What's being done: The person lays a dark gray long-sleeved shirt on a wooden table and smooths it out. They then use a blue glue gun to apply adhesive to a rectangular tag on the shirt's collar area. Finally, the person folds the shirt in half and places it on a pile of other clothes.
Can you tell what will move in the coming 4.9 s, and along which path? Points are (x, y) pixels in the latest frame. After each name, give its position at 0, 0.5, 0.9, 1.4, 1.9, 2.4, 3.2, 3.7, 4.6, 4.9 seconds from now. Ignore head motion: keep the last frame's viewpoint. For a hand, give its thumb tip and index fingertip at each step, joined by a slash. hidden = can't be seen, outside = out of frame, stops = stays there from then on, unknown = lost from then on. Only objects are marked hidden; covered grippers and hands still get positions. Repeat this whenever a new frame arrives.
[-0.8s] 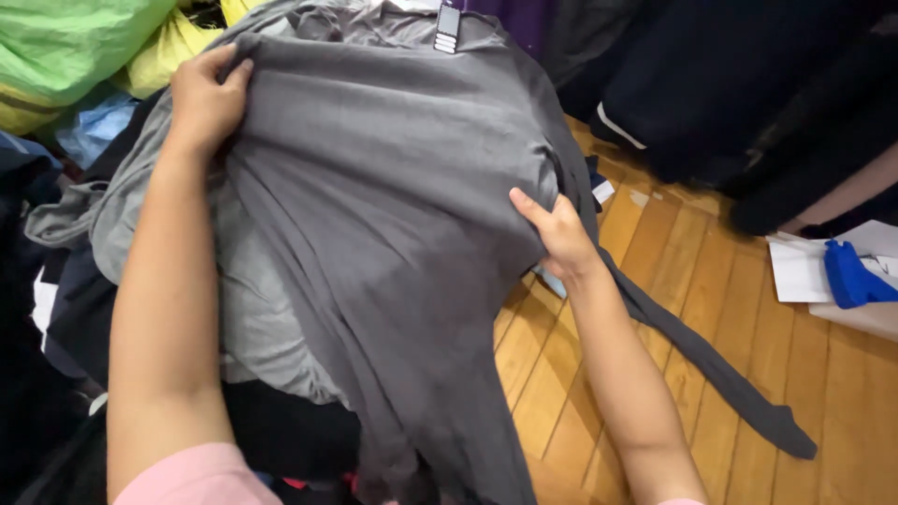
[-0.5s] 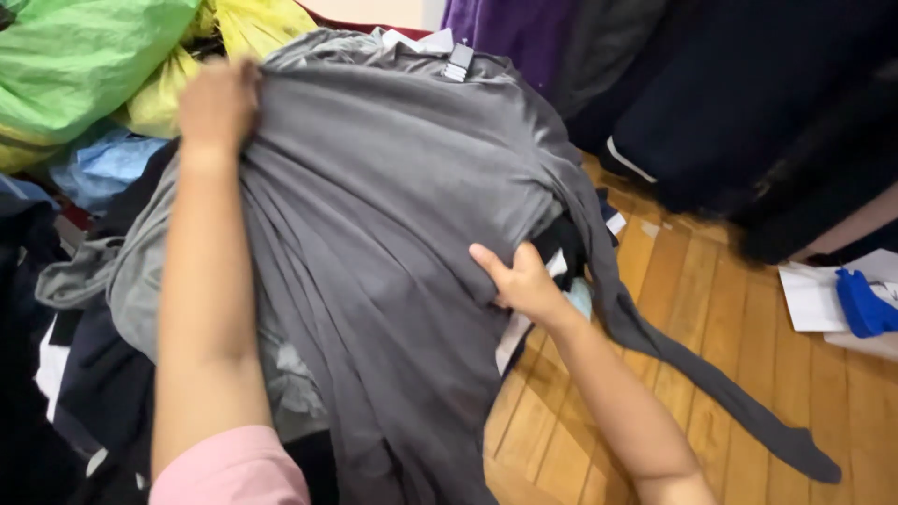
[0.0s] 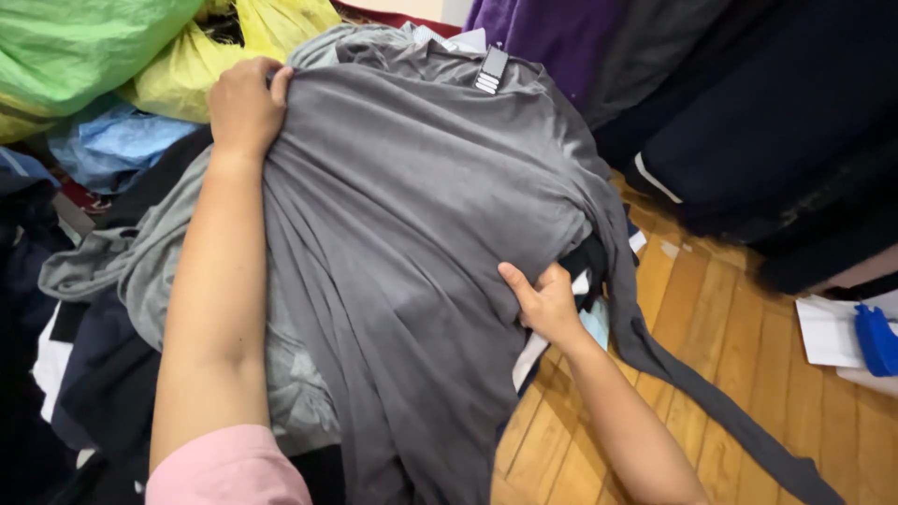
dark gray long-sleeved shirt: (414, 260) (401, 265) (416, 273) (368, 293) (346, 281) (338, 268) (363, 207) (383, 209) (385, 232) (369, 240)
left hand: (289, 68)/(282, 72) (244, 144)/(236, 140) (358, 253)/(330, 265) (192, 246)/(171, 212) (137, 236)/(129, 242) (227, 172)/(217, 150) (677, 236)/(668, 227) (709, 244)/(701, 241) (556, 249)/(543, 223) (572, 246)/(542, 245)
right hand: (506, 265)/(507, 256) (506, 317)/(530, 281) (502, 338)/(509, 325) (465, 421)/(454, 395) outside (529, 360)/(520, 361) (704, 275)/(697, 270) (692, 303)/(693, 284) (650, 263)/(647, 247) (612, 269)/(619, 238)

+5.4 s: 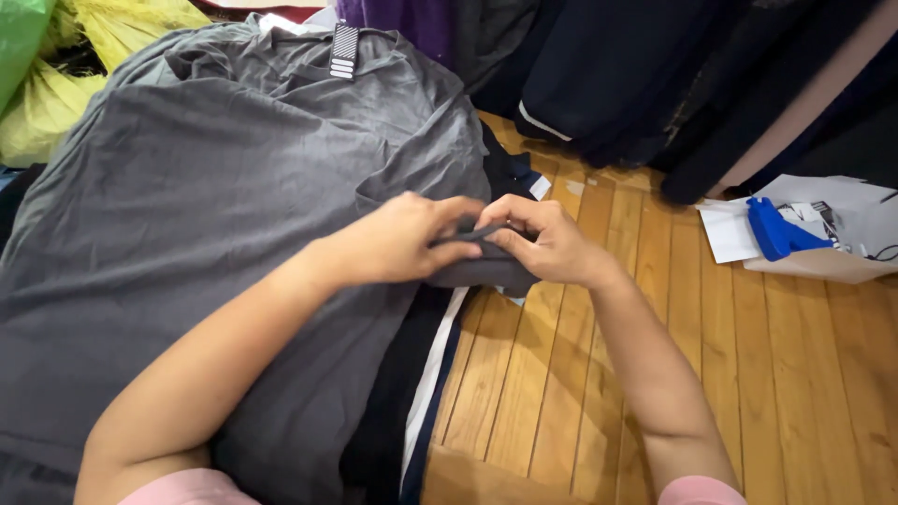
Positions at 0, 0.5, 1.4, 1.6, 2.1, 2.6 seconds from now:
left hand: (475, 255)/(484, 220) (346, 311)/(298, 297) (306, 231)/(265, 260) (346, 234)/(330, 191) (397, 343)/(415, 275) (379, 268)/(386, 215)
right hand: (482, 235)/(473, 228) (536, 206)/(525, 196) (407, 90)/(416, 103) (404, 96)/(425, 115) (387, 71)/(394, 72) (426, 100)/(424, 92)

